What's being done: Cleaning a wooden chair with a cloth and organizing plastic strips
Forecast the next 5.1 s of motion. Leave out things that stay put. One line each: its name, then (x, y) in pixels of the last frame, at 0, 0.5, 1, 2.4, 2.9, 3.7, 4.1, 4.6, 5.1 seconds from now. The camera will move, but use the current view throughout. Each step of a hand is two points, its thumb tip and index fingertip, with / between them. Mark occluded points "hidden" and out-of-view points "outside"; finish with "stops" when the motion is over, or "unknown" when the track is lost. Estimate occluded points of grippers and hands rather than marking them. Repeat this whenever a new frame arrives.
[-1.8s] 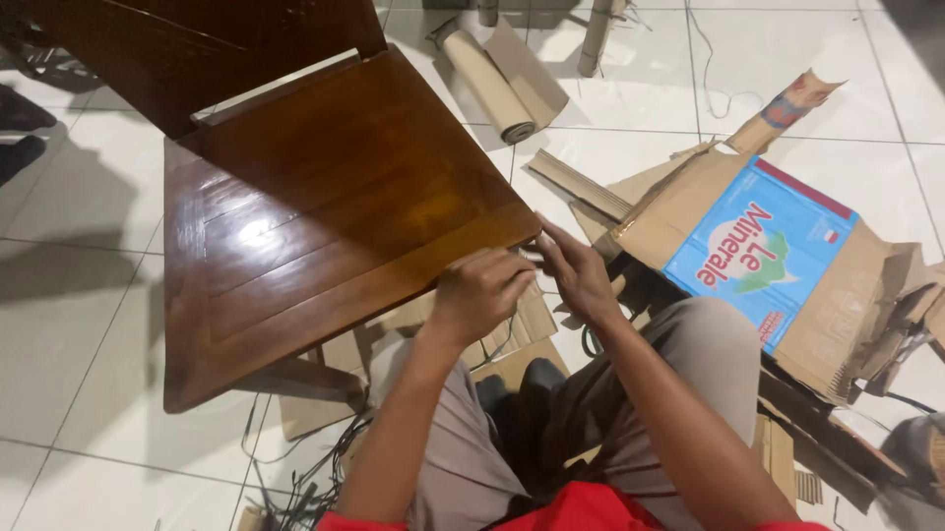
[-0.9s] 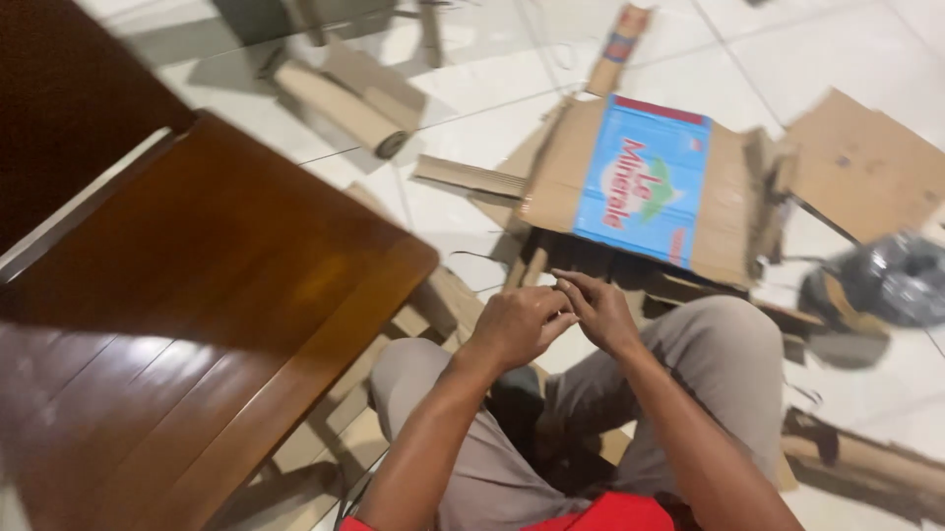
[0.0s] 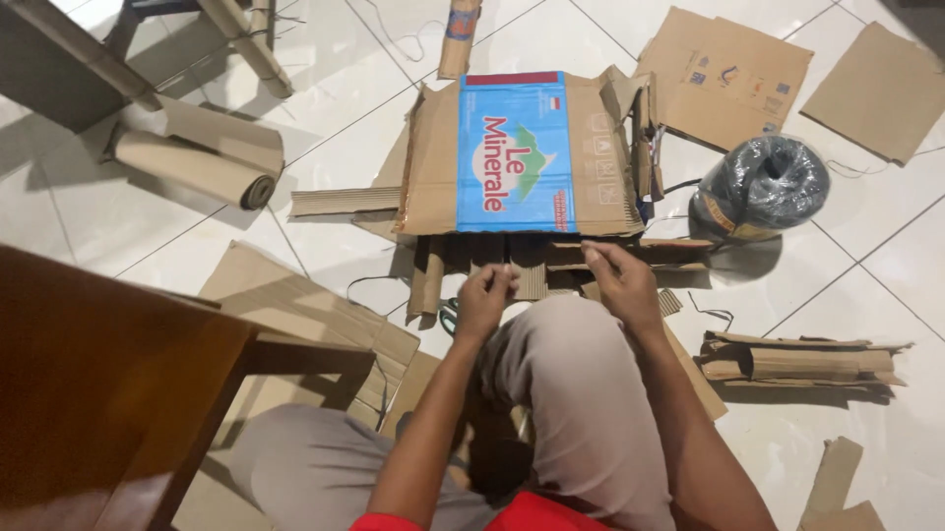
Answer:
dark blue cloth: hidden hidden (629, 245) (502, 243) (355, 299) (70, 420) (109, 417) (65, 519) (46, 526)
long folded cardboard strip: (632, 255) (635, 261) (654, 267) (646, 274) (646, 274) hidden hidden hidden hidden
left hand: (509, 271)/(516, 280) (535, 328)/(541, 329) (526, 347)/(534, 346) (511, 287)/(442, 228) (348, 293)/(305, 275) (216, 393)/(21, 455) outside outside outside
right hand: (587, 257)/(580, 246) (583, 265)/(587, 252) (598, 248)/(609, 241) (535, 244)/(540, 235) (408, 250)/(381, 213) (130, 485)/(52, 360) (176, 465)/(69, 474) outside outside

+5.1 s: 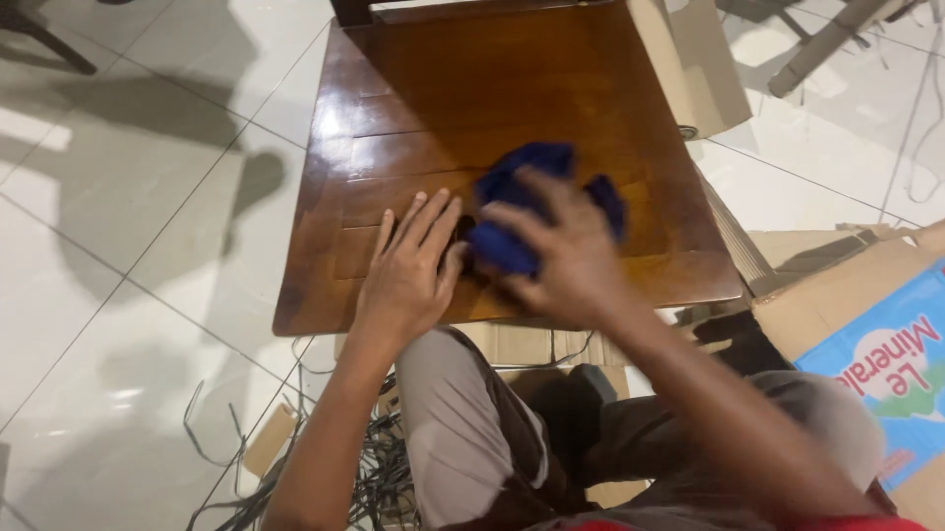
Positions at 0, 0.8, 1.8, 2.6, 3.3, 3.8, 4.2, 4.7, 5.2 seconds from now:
dark blue cloth: (537, 209) (419, 234) (412, 222) (316, 234) (247, 262) (408, 201) (288, 224) (386, 151) (447, 221)
left hand: (460, 247)/(460, 200) (308, 246)/(289, 212) (233, 249)/(255, 220) (220, 316)/(214, 272) (230, 322)/(237, 280) (319, 279)/(269, 251) (305, 300)/(268, 263) (291, 287)/(252, 255) (390, 241)/(376, 188)
right hand: (507, 281)/(486, 213) (409, 300)/(373, 244) (398, 282)/(365, 222) (306, 296)/(265, 240) (234, 333)/(196, 277) (403, 258)/(373, 204) (264, 291)/(246, 247) (377, 197)/(357, 148) (445, 289)/(409, 232)

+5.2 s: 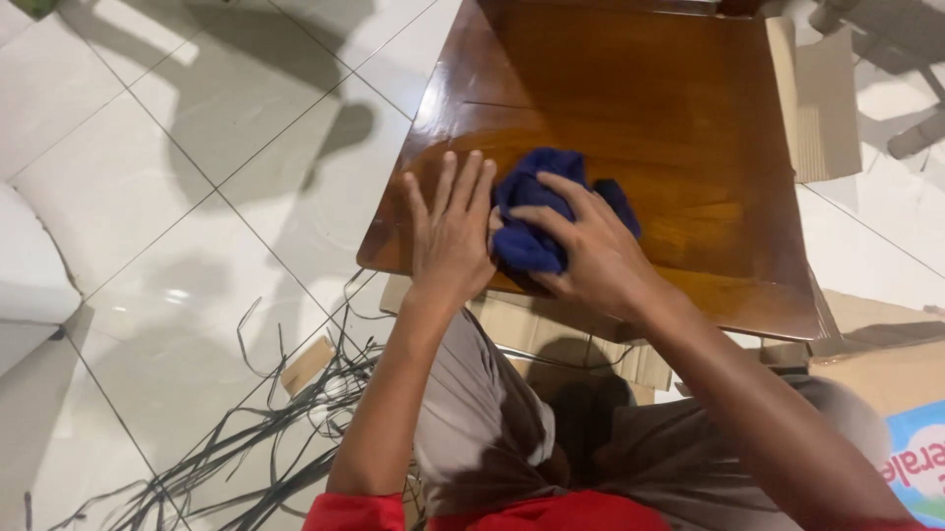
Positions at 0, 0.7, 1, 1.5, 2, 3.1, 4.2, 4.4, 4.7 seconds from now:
dark blue cloth: (555, 209) (606, 238) (695, 153) (739, 132) (669, 177) (705, 110) (725, 54) (728, 78) (732, 39)
left hand: (491, 217)/(490, 163) (515, 222)/(494, 176) (520, 221)/(493, 176) (521, 220)/(492, 173) (519, 220)/(491, 172) (520, 226)/(492, 181) (501, 159)/(489, 128) (519, 127)/(513, 85) (533, 120)/(523, 78)
right hand: (536, 275)/(517, 212) (581, 311)/(561, 241) (660, 209)/(668, 148) (710, 187)/(725, 125) (666, 242)/(653, 175) (675, 169)/(679, 106) (694, 108)/(712, 44) (708, 136)/(713, 58) (713, 93)/(737, 13)

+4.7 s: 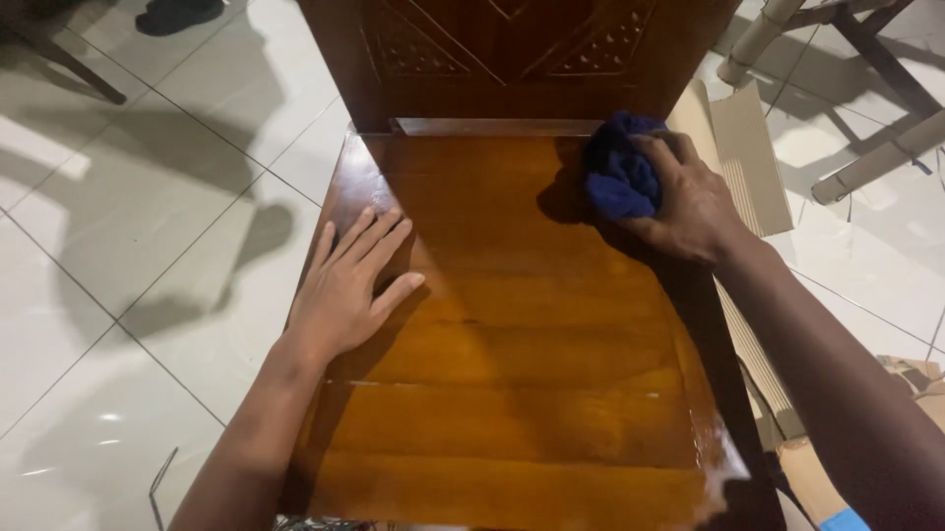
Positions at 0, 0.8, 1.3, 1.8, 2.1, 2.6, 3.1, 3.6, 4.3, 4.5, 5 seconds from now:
dark blue cloth: (629, 167) (609, 174) (566, 158) (585, 156) (574, 153) (379, 178) (388, 189) (564, 160) (395, 179) (350, 182) (400, 200)
left hand: (422, 277)/(409, 224) (420, 280)/(408, 228) (416, 278)/(406, 231) (413, 278)/(404, 231) (399, 261)/(394, 226) (347, 246)/(331, 216) (344, 238)/(328, 211) (341, 242)/(333, 217) (308, 231)/(314, 212) (299, 229)/(319, 225) (269, 216)/(296, 207)
right hand: (619, 221)/(630, 140) (592, 223)/(596, 147) (545, 200)/(567, 139) (559, 198)/(598, 142) (552, 199)/(593, 152) (345, 205)/(395, 159) (373, 233)/(407, 179) (543, 198)/(601, 140) (380, 240)/(399, 171) (337, 238)/(338, 171) (399, 253)/(399, 195)

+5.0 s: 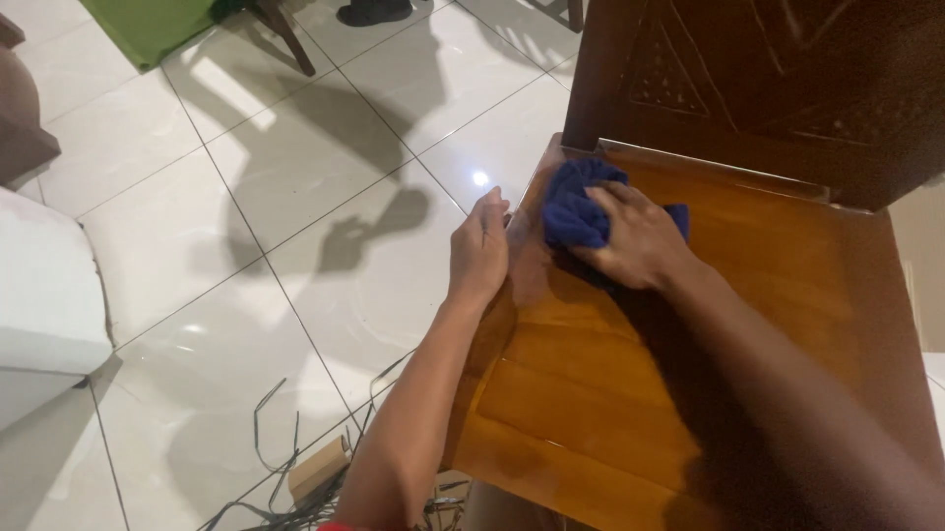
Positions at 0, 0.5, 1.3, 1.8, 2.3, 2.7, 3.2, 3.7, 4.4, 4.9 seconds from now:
dark blue cloth: (591, 207) (543, 269) (462, 382) (581, 380) (567, 433) (543, 440) (520, 462) outside outside outside
left hand: (493, 197)/(499, 192) (478, 201)/(496, 205) (452, 311)/(465, 294) (503, 391)/(492, 341) (497, 397)/(498, 348) (479, 389)/(488, 342) (482, 383)/(493, 341) (529, 428)/(505, 370) stops
right hand: (577, 257)/(587, 202) (538, 326)/(538, 264) (440, 453)/(437, 385) (581, 447)/(576, 371) (556, 509)/(547, 429) (525, 517)/(520, 433) outside/(490, 443) outside outside outside

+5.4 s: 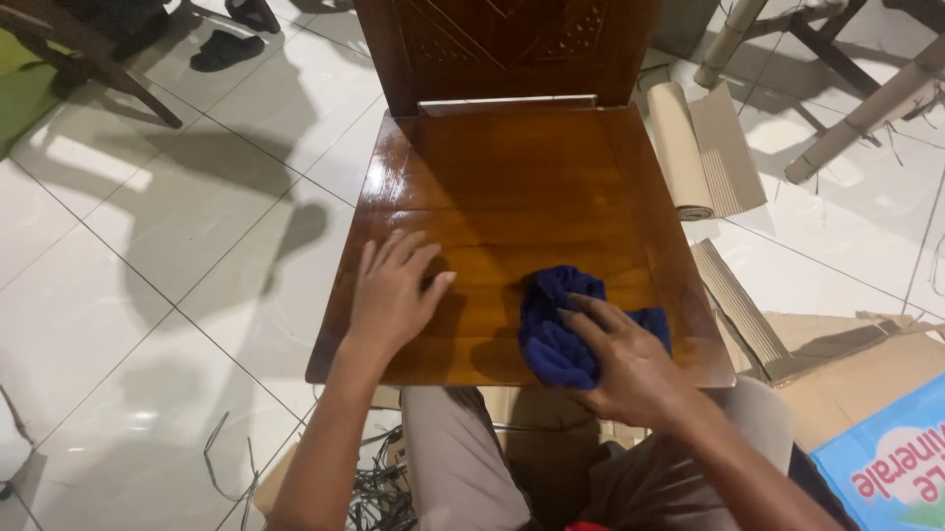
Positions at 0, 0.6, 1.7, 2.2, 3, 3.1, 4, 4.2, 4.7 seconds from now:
dark blue cloth: (576, 326) (616, 203) (589, 69) (544, 33) (482, 43) (477, 19) (418, 131) (415, 135) (435, 63)
left hand: (451, 275)/(438, 248) (530, 171)/(524, 154) (525, 168)/(520, 145) (520, 162)/(515, 142) (521, 176)/(515, 156) (518, 175)/(514, 156) (495, 182)/(502, 166) (527, 184)/(521, 186) (527, 186)/(523, 167)
right hand: (573, 395)/(562, 320) (603, 250)/(609, 199) (583, 85)/(554, 86) (543, 50)/(519, 48) (485, 59)/(456, 59) (472, 51)/(443, 32) (419, 140)/(396, 137) (412, 150)/(392, 143) (438, 136)/(408, 73)

